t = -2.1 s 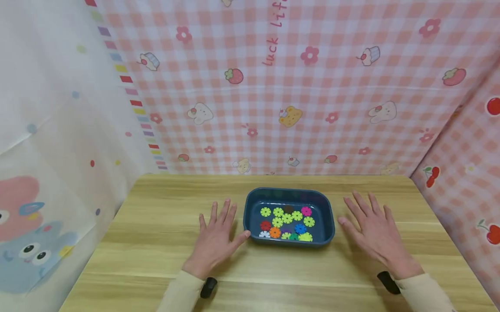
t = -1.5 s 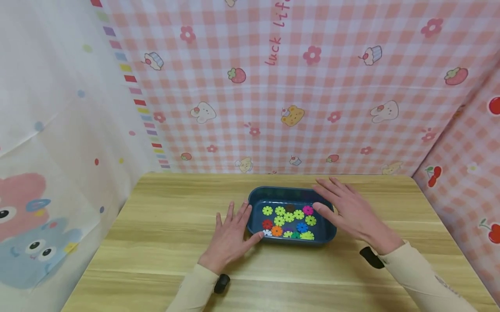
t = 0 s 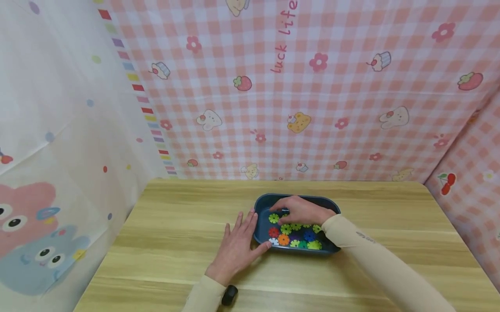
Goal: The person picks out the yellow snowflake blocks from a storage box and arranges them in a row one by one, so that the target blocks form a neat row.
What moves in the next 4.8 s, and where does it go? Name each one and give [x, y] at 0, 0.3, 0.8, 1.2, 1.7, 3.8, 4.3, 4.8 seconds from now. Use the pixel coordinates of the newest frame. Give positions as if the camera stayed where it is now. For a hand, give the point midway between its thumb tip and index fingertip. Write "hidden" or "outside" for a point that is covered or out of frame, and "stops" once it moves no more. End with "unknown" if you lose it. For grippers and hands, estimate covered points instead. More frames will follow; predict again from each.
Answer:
yellow snowflake block: [273, 218] [273, 218] [273, 218] [275, 220] [280, 211] [276, 282] [271, 293] [268, 299]
right hand: [271, 215] [270, 215] [269, 217] [270, 219] [276, 211] [271, 276] [266, 287] [264, 293]

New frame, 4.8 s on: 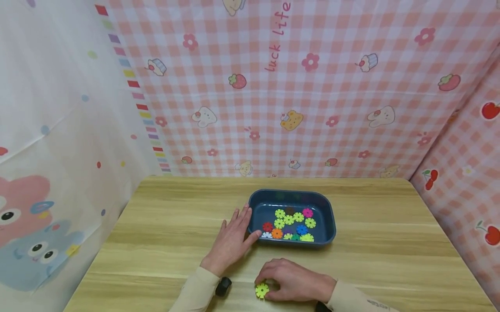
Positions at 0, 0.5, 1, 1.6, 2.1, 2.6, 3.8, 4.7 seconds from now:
right hand: [258, 285] [257, 287] [260, 284] [272, 247] [282, 217] [282, 206] [276, 212] [273, 212]

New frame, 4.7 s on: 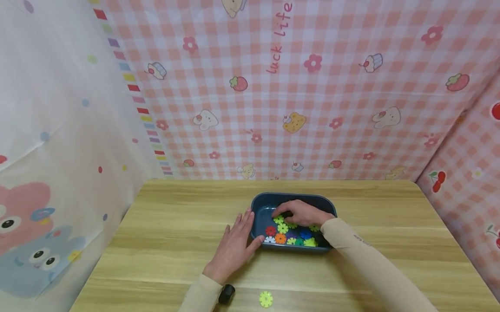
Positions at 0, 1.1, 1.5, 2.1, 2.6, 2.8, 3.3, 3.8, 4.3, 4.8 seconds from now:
yellow snowflake block: [279, 219] [283, 221] [286, 220] [290, 215] [292, 227] [292, 234] [294, 247] [291, 267] [287, 285] [284, 295]
right hand: [276, 215] [276, 219] [279, 212] [285, 207] [287, 217] [287, 223] [290, 236] [288, 256] [283, 270] [279, 281]

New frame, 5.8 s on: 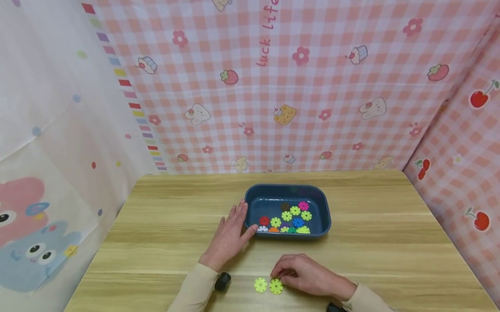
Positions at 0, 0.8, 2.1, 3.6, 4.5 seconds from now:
right hand: [273, 273] [283, 247] [276, 218] [271, 219] [270, 221]

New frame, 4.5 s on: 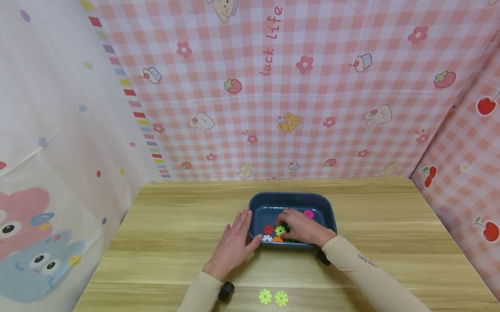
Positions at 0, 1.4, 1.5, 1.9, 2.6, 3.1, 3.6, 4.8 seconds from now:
yellow snowflake block: [280, 230] [284, 226] [285, 225] [288, 229] [293, 254] [295, 277] [296, 289] [296, 295]
right hand: [275, 229] [281, 218] [282, 218] [285, 222] [290, 246] [292, 266] [292, 276] [291, 282]

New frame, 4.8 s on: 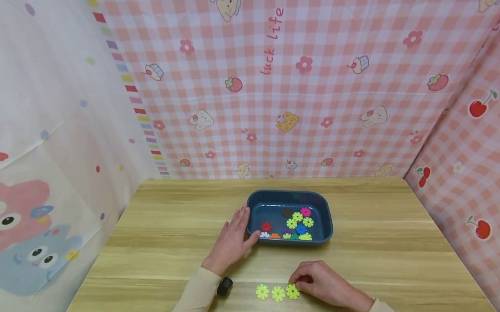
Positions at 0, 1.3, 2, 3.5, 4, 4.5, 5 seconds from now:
right hand: [288, 278] [302, 227] [291, 220] [286, 223] [286, 220] [289, 218] [292, 221]

